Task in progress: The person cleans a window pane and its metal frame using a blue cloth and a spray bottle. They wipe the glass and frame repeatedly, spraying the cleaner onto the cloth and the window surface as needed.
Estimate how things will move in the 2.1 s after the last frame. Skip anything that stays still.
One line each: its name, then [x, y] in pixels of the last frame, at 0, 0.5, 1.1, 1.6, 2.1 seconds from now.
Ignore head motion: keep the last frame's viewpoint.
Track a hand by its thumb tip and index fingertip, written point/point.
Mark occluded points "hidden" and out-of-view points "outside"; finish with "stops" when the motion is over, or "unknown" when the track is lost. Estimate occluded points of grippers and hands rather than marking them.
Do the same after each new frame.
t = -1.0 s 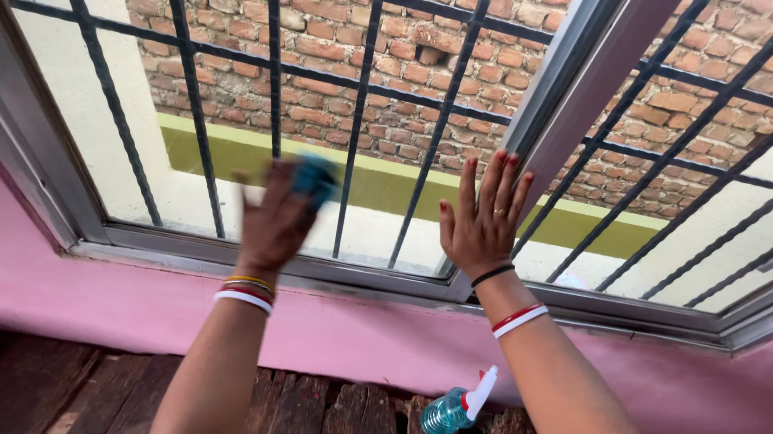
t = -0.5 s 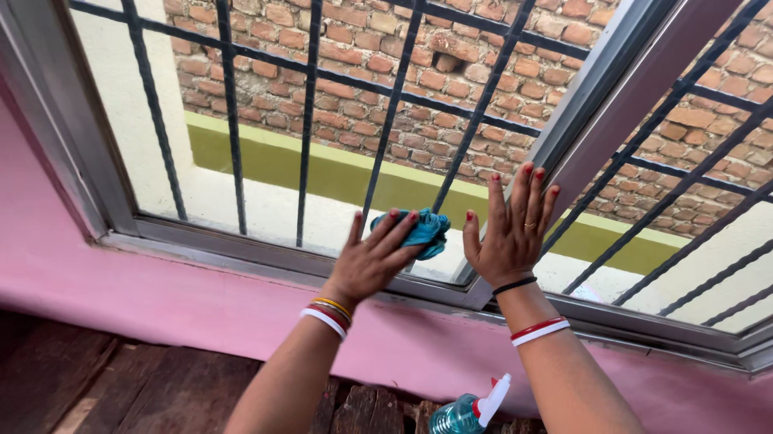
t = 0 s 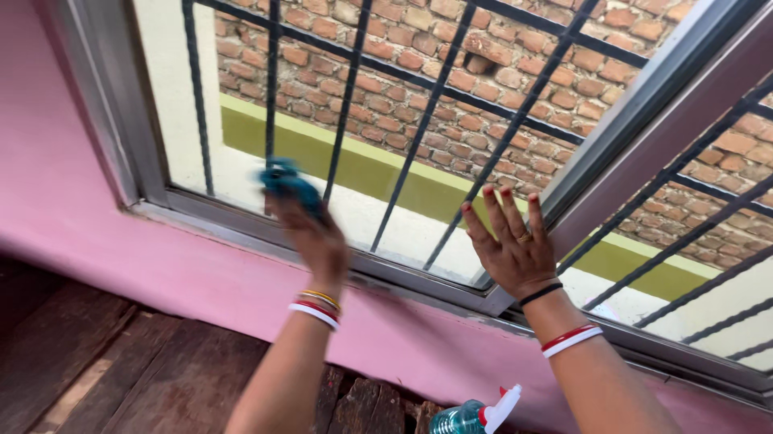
blue cloth: [290, 189] [155, 162] [168, 138] [327, 85] outside
left hand: [325, 205]/[293, 185] [198, 174]/[150, 162] [208, 138]/[154, 128] [333, 117]/[313, 80] [276, 3]/outside
right hand: [472, 227]/[461, 205] [448, 286]/[413, 256] [426, 285]/[398, 254] stops

